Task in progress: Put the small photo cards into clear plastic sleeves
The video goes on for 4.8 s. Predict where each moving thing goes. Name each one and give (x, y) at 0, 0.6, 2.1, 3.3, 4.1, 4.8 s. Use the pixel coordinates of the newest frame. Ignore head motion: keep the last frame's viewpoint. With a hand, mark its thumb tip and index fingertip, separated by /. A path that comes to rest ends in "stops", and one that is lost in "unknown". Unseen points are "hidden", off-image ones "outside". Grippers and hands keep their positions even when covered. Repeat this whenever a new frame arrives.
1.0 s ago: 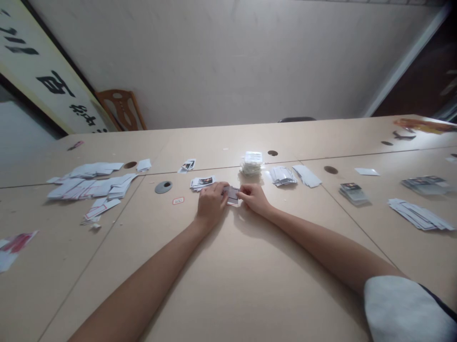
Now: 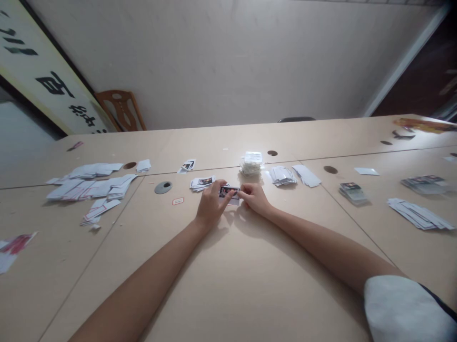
photo card in clear sleeve: (231, 193) (232, 193) (236, 195) (240, 192) (249, 176) (280, 173)
left hand: (232, 192)/(227, 185) (227, 194)/(227, 183) (225, 195)/(229, 182) (223, 193)/(224, 188) stops
right hand: (239, 193)/(246, 198) (242, 192)/(247, 197) (238, 187)/(244, 193) (245, 186)/(246, 191) (254, 175)/(255, 178) (286, 175)/(287, 165)

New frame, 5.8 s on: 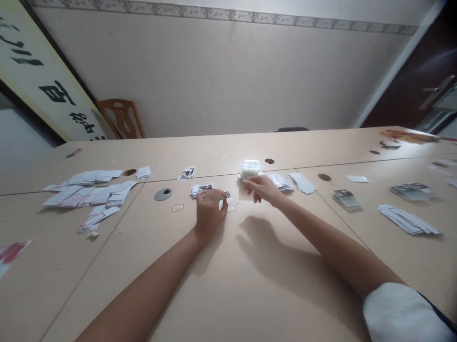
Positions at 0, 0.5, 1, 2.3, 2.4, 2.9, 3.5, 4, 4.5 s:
small dark photo card: (225, 195) (226, 198) (236, 198) (257, 157) (256, 157) (254, 160) (253, 153) (256, 165) (251, 169)
clear plastic sleeve with print: hidden hidden hidden (249, 169) (249, 169) (249, 171) (239, 190) (236, 197) (233, 196)
left hand: (223, 199)/(226, 198) (225, 203)/(232, 195) (230, 200)/(228, 192) (225, 200)/(230, 193) (225, 200)/(230, 193) (224, 200)/(230, 193) (231, 201)/(228, 187) (238, 206)/(239, 197) (228, 193)/(230, 189)
right hand: (243, 180)/(246, 190) (230, 197)/(234, 205) (240, 193)/(240, 196) (261, 175)/(258, 160) (261, 177)/(257, 160) (259, 178)/(256, 162) (245, 182)/(250, 165) (247, 184)/(253, 175) (240, 192)/(247, 178)

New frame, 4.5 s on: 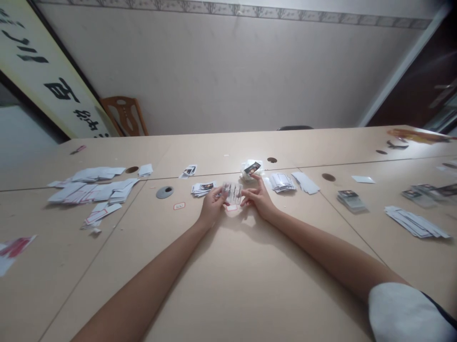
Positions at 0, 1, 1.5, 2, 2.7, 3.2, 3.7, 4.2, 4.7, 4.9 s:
left hand: (230, 192)/(231, 188) (234, 200)/(237, 195) (233, 202)/(234, 201) (235, 201)/(236, 198) (220, 189)/(225, 191) (218, 189)/(222, 191) (234, 200)/(231, 194) (234, 201)/(229, 197) (236, 202)/(229, 189) (233, 198)/(228, 189)

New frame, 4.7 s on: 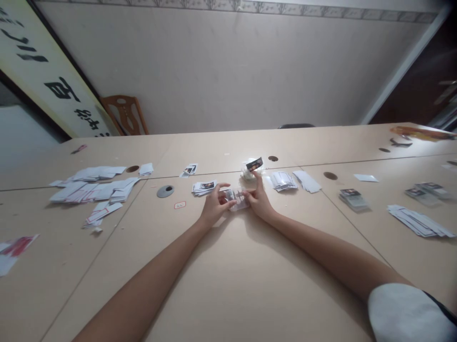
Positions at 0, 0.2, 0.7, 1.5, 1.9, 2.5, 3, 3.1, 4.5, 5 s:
small dark photo card: (254, 164) (259, 162) (238, 194) stops
left hand: (237, 201)/(230, 187) (234, 197)/(229, 188) (235, 196)/(229, 188) (231, 191)/(231, 191) (234, 194)/(232, 193) (234, 194)/(231, 194) (234, 194)/(231, 194) (235, 194)/(231, 194) (235, 193)/(230, 194) (230, 190)/(227, 191)
right hand: (242, 192)/(251, 172) (247, 186)/(256, 173) (242, 196)/(249, 198) (240, 192)/(244, 194) (240, 192)/(244, 194) (240, 192)/(245, 194) (240, 192)/(244, 194) (240, 193)/(244, 195) (244, 199)/(241, 202) (241, 194)/(243, 196)

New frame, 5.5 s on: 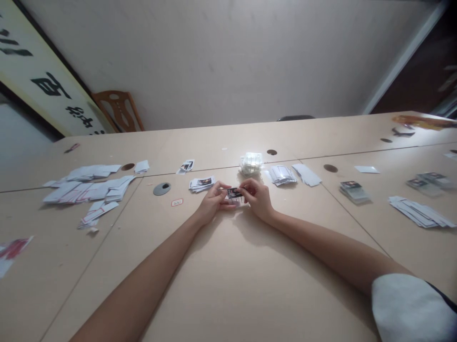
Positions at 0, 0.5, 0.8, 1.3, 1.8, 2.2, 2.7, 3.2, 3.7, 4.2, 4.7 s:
left hand: (231, 190)/(229, 189) (231, 191)/(229, 190) (231, 191)/(228, 189) (231, 191)/(228, 190) (231, 191)/(227, 190) (231, 191)/(227, 191) (231, 189)/(226, 190) (238, 200)/(234, 189) (233, 201)/(232, 192) (231, 202)/(232, 193) (230, 203)/(232, 193)
right hand: (238, 189)/(242, 191) (238, 188)/(242, 191) (238, 189)/(242, 191) (238, 189)/(242, 191) (238, 189)/(242, 191) (237, 189)/(242, 192) (239, 193)/(238, 197) (239, 195)/(239, 200) (236, 199)/(235, 205) (235, 200)/(236, 208) (235, 202)/(236, 210)

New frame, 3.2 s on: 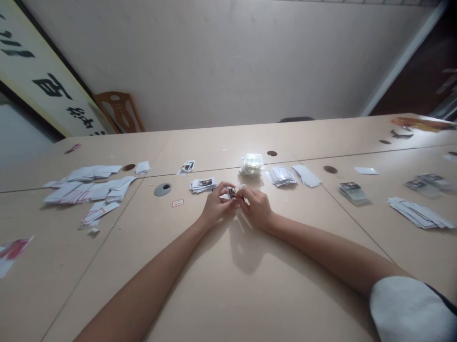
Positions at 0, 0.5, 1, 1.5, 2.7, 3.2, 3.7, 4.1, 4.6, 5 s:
left hand: (238, 200)/(235, 190) (234, 202)/(232, 193) (232, 203)/(232, 193) (230, 204)/(232, 194) (233, 203)/(233, 194) (236, 202)/(231, 191) (238, 202)/(232, 189) (230, 197)/(229, 189) (231, 191)/(229, 190) (232, 191)/(229, 190)
right hand: (239, 196)/(239, 201) (237, 199)/(236, 206) (236, 201)/(237, 209) (235, 203)/(237, 211) (236, 204)/(236, 211) (238, 198)/(239, 202) (236, 193)/(239, 195) (238, 190)/(241, 192) stops

